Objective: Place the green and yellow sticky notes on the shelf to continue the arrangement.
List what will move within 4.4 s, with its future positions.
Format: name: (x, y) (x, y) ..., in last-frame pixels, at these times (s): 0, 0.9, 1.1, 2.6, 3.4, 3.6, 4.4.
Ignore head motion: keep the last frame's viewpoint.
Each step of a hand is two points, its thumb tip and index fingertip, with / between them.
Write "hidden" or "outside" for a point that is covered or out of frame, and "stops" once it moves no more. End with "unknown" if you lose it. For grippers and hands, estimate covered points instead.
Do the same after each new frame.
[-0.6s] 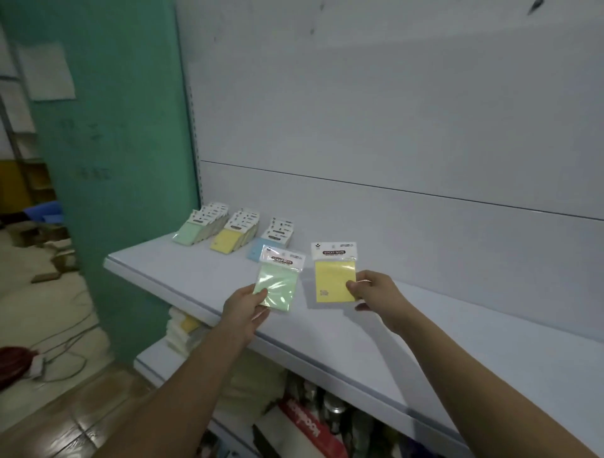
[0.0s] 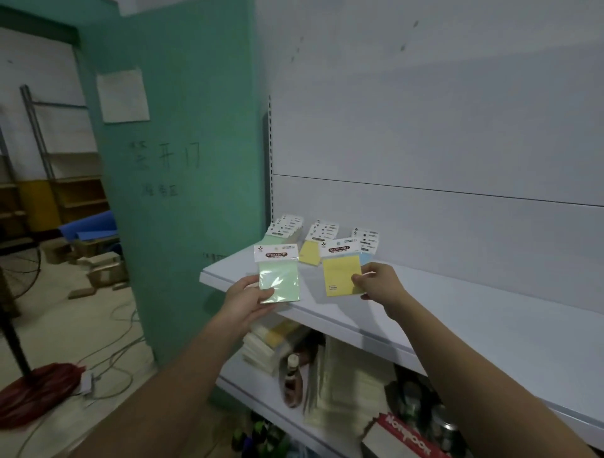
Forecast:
green sticky note pack: (278, 275) (254, 240) (260, 240) (279, 231) stops
yellow sticky note pack: (342, 269) (309, 250) stops
stack of green sticky note packs: (282, 231) (282, 231) (282, 231) (285, 219) (285, 223) stops
left hand: (273, 293)/(266, 279) (249, 252)/(247, 245) (254, 250)/(254, 245) (275, 234)/(279, 222) (279, 229)/(283, 222) (278, 232)/(280, 217) (264, 211)/(267, 210)
right hand: (354, 276)/(357, 276) (313, 255)/(321, 256) (313, 256)/(321, 253) (281, 245)/(289, 232) (278, 233)/(285, 226) (277, 236)/(288, 227) (278, 212)/(296, 206)

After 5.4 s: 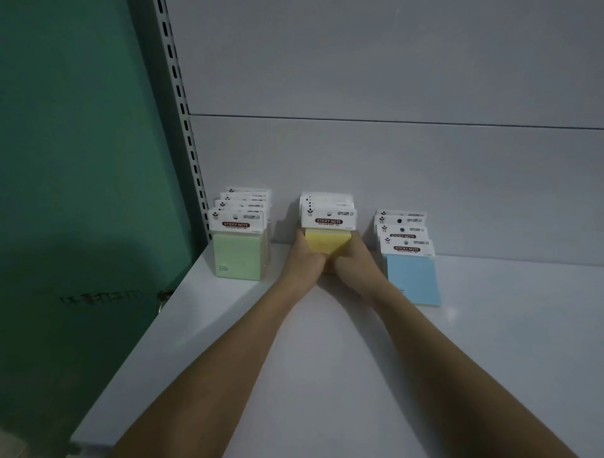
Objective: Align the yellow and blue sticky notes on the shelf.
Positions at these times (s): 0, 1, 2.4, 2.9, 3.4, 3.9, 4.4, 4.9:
stack of blue sticky note packs: (408, 260) (408, 260) (408, 260) (408, 260) (404, 239) stops
left hand: (335, 251)/(324, 224) (327, 249)/(320, 226) (339, 255)/(319, 216) (400, 295)/(379, 258) (390, 262)/(385, 244) (390, 264)/(382, 234) (391, 265)/(386, 237) (394, 264)/(393, 231)
right hand: (337, 265)/(318, 233) (332, 259)/(337, 227) (405, 255)/(397, 243) (434, 275)/(447, 249) (422, 267)/(417, 243) (409, 266)/(413, 234) (411, 265)/(416, 239) (415, 271)/(409, 241)

